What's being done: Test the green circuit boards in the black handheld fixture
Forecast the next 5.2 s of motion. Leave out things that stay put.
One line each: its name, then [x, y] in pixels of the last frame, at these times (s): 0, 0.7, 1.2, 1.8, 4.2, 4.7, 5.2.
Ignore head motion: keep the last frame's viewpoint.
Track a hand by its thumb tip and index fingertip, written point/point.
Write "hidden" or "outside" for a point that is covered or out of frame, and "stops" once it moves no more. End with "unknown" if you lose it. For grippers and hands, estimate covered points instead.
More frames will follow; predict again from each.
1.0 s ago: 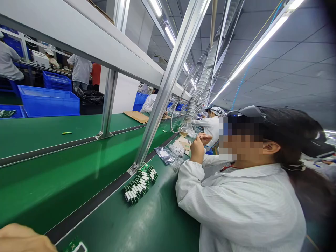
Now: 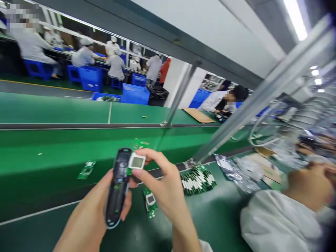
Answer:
black handheld fixture: [118, 188] [108, 190] [109, 191] [115, 191] hidden [107, 186] [106, 189]
green circuit board with display: [136, 160] [113, 171] [113, 169] [115, 172] [151, 204] stops
green circuit board with display: [87, 169] [87, 169] [87, 169] hidden [145, 159] [123, 165] [114, 168]
left hand: [113, 171]/[128, 175] [104, 171]/[124, 173] [108, 171]/[124, 164] [109, 172]/[123, 164] unknown
right hand: [134, 171]/[133, 155] [119, 178]/[115, 166] [119, 176]/[116, 164] [118, 181]/[114, 165] [146, 154]/[145, 147] [123, 174]/[129, 159] [121, 176]/[116, 165]

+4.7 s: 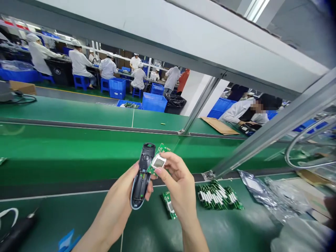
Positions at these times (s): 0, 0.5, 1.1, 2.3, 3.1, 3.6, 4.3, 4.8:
black handheld fixture: [142, 176] [142, 178] [143, 178] [146, 180] [131, 166] [131, 167] [131, 170] [118, 161]
green circuit board with display: [159, 160] [151, 162] [150, 162] [152, 164] [170, 201] [154, 211] hidden hidden
small stack of green circuit boards: [169, 207] [169, 207] [169, 207] [169, 207] [168, 203] [153, 213] [204, 194] hidden
left hand: [141, 161]/[152, 171] [143, 163]/[152, 174] [145, 163]/[152, 173] [145, 166]/[154, 170] [129, 161]/[131, 150] unknown
right hand: [156, 169]/[160, 157] [152, 171]/[150, 160] [150, 171]/[150, 159] [152, 172]/[152, 160] [170, 206]/[169, 198] [153, 222]/[156, 203] [202, 193]/[203, 183] [199, 186]/[204, 178]

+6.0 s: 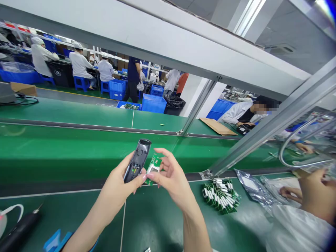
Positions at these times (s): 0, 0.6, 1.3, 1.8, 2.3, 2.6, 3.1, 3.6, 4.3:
black handheld fixture: [136, 164] [132, 162] [143, 173] [143, 176] [147, 177] [147, 177] [152, 164] [129, 161] [139, 166]
green circuit board with display: [154, 169] [151, 166] [160, 157] [152, 159] [153, 161] [153, 161] [157, 160] [167, 204] [168, 210]
green circuit board with display: [148, 250] [148, 250] [148, 250] [148, 250] [148, 250] [148, 250] [148, 250] [148, 250] [158, 178]
left hand: [150, 171]/[141, 154] [146, 165]/[139, 159] [141, 159]/[151, 162] [144, 161]/[151, 156] [146, 164]/[150, 156] [146, 165]/[152, 158] [150, 169]/[150, 154] [126, 157]/[126, 145] [151, 172]/[144, 152]
right hand: [148, 171]/[154, 152] [148, 171]/[152, 160] [155, 165]/[159, 150] [150, 166]/[150, 154] [151, 169]/[151, 156] [151, 169]/[150, 157] [151, 164]/[157, 159] [165, 207]/[166, 201] [153, 176]/[151, 175]

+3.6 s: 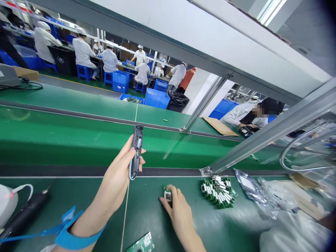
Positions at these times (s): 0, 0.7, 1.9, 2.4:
black handheld fixture: [136, 152] [146, 157] [154, 172] [155, 171]
green circuit board with display: [141, 244] [167, 170] [171, 156] [169, 156]
left hand: [135, 147]/[133, 136] [160, 163]/[150, 144] [157, 157]/[158, 150] [157, 158]/[157, 150]
right hand: [165, 198]/[167, 193] [161, 168]/[158, 167] [163, 163]/[162, 149] [162, 164]/[165, 153]

